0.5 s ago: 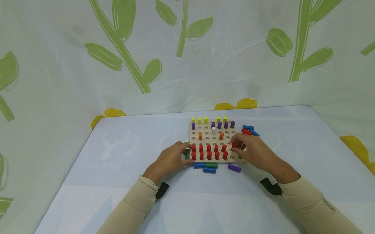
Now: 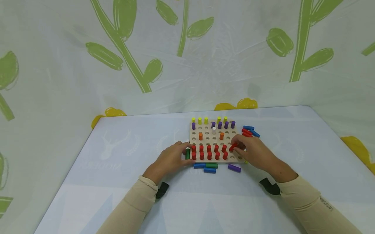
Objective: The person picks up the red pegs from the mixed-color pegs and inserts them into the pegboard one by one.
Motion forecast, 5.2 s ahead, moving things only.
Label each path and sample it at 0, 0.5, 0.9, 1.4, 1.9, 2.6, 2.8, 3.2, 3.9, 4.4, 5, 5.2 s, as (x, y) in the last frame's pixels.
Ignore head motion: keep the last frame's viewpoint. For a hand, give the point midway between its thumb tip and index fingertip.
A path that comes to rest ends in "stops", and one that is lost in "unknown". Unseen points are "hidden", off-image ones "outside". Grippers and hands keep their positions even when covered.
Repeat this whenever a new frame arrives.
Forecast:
red wooden peg: (247, 135) (247, 135) (247, 135) (247, 135) (247, 135) (247, 135) (248, 135) (248, 136) (247, 138) (241, 145) (238, 150) (237, 152)
right hand: (231, 149) (231, 150) (230, 151) (231, 148) (246, 140) (245, 138) (245, 138) (244, 139) (244, 142) (239, 148) (235, 153) (234, 155)

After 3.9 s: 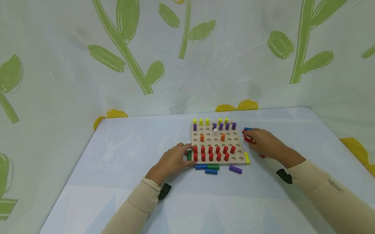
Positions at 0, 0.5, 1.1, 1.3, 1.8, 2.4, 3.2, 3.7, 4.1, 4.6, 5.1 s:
red wooden peg: (248, 140) (243, 146) (239, 151) (238, 153) (237, 155) stops
right hand: (245, 143) (240, 149) (237, 154) (236, 156) (235, 157) (234, 159) (234, 158) (244, 144) (245, 138) stops

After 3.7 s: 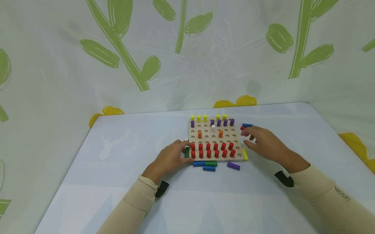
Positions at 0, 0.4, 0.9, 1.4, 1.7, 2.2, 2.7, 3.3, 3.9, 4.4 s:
red wooden peg: (244, 129) (246, 130) (246, 130) (245, 132) (245, 133) (244, 138) (241, 142) (239, 145) stops
right hand: (243, 141) (244, 135) (242, 133) (243, 135) (242, 135) (242, 141) (238, 145) (237, 147) (236, 149) (247, 142)

